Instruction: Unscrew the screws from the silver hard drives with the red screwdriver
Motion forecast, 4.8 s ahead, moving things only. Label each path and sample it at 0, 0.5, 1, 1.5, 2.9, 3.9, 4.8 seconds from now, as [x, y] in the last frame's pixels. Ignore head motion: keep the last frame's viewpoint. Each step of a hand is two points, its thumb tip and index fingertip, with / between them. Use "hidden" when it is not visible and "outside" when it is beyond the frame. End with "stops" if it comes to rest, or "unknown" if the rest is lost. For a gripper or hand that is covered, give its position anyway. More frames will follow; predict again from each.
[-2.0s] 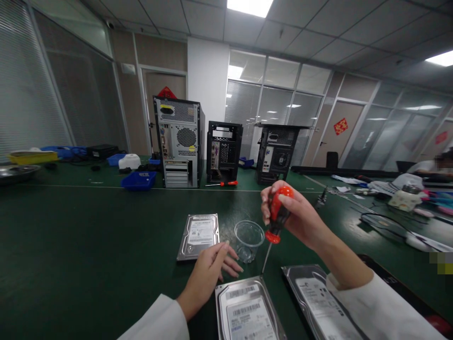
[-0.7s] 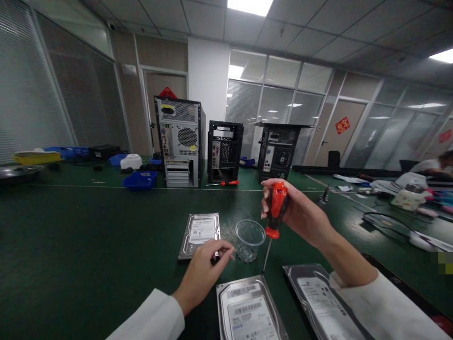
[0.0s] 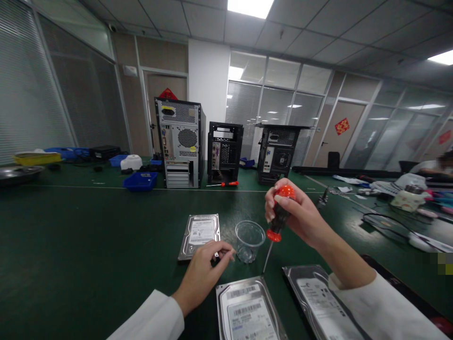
right hand: [275, 199]/[276, 194] [273, 196]/[274, 188] [272, 196]/[271, 192] [274, 195]/[271, 192] [287, 183]/[271, 193] [280, 185]/[269, 188] [276, 192]/[271, 193]

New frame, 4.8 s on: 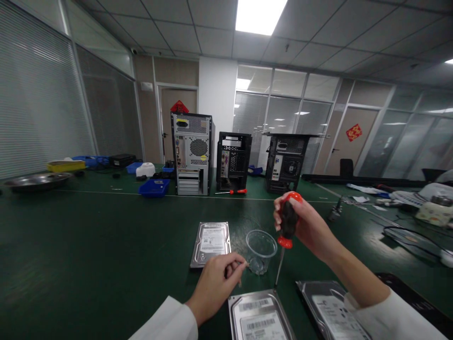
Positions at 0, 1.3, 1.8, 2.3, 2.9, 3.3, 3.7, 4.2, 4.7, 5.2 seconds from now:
red and black screwdriver: [286, 235] [286, 236] [288, 236] [292, 236] [287, 236] [286, 236] [289, 237] [291, 239] [296, 241] [294, 240]
right hand: [289, 202]/[283, 203] [293, 199]/[284, 202] [301, 192]/[282, 202] [304, 192]/[285, 194] [299, 196]/[282, 199] [297, 198]/[281, 199] [291, 206]/[282, 199] [297, 204]/[287, 202] [296, 203]/[292, 205] [290, 202]/[291, 205]

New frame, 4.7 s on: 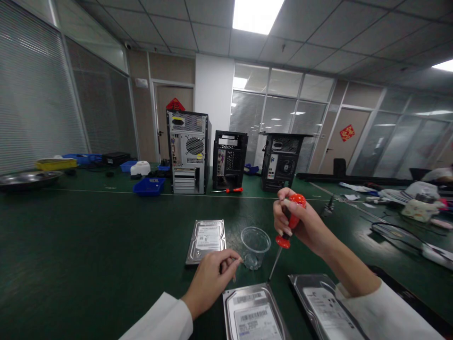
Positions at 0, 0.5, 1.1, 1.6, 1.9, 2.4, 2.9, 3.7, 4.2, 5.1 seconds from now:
red and black screwdriver: [286, 235] [285, 235] [283, 233] [282, 232] [314, 206] [278, 230] [269, 243] [289, 254] stops
clear plastic cup: [255, 247] [255, 247] [255, 247] [255, 247] [255, 247] [255, 247] [255, 247] [255, 247] [254, 253] [256, 259]
left hand: [240, 260]/[243, 267] [240, 260]/[243, 267] [241, 260]/[243, 268] [241, 260]/[244, 264] [240, 262]/[243, 263] [251, 280]/[259, 283] [246, 297]/[251, 301] [232, 271]/[231, 282] [237, 268]/[240, 277] [241, 276]/[247, 280]
right hand: [287, 200]/[283, 202] [282, 199]/[283, 202] [289, 195]/[281, 197] [269, 211]/[275, 200] [318, 172]/[314, 179] [271, 232]/[269, 228] [267, 248]/[264, 241] [243, 264]/[241, 259] [244, 275]/[243, 275] [251, 282]/[249, 279]

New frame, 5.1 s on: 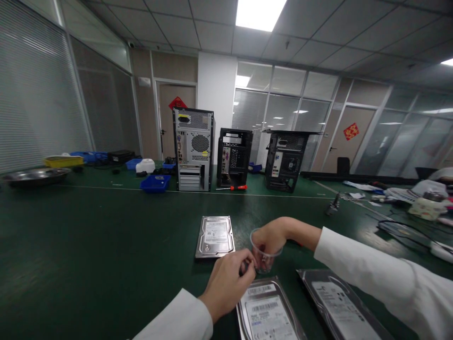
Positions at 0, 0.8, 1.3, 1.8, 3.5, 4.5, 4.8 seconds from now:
clear plastic cup: [265, 252] [264, 254] [256, 254] stops
left hand: [251, 268]/[257, 272] [266, 272]/[258, 234] [269, 274]/[257, 232] [260, 302]/[245, 221] unknown
right hand: [261, 275]/[258, 273] [260, 278]/[258, 276] [259, 254]/[250, 257] [263, 314]/[250, 307] outside outside outside/[233, 336]

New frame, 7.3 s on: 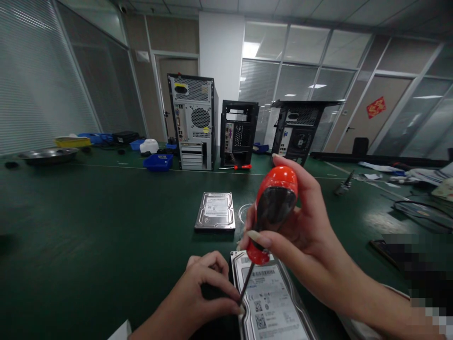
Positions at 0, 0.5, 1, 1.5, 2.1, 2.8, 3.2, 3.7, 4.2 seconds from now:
red and black screwdriver: [265, 233] [248, 231] [249, 237] [239, 241] hidden hidden hidden hidden hidden
right hand: [257, 234]/[274, 161] [246, 231]/[260, 159] [239, 241]/[253, 164] [246, 218]/[238, 167] [245, 226]/[238, 168] [249, 232]/[240, 170] [246, 235]/[238, 172] [242, 238]/[234, 169] [238, 243]/[235, 171]

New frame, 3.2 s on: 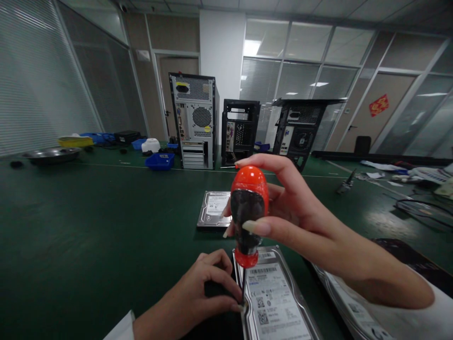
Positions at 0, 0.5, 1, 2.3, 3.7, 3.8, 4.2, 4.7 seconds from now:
red and black screwdriver: [248, 238] [245, 240] [241, 241] [250, 248] [275, 241] [276, 240] [273, 242] [278, 242]
left hand: [244, 314]/[242, 304] [246, 315]/[243, 304] [248, 313]/[246, 303] [250, 315]/[248, 306] [254, 320]/[244, 305] [252, 318]/[243, 305] [250, 315]/[243, 301] [247, 318]/[240, 304]
right hand: [250, 231]/[242, 169] [246, 234]/[238, 167] [242, 239]/[238, 168] [256, 194]/[224, 181] [260, 196]/[259, 177] [268, 182]/[257, 172] [257, 212]/[256, 177] [262, 202]/[261, 173]

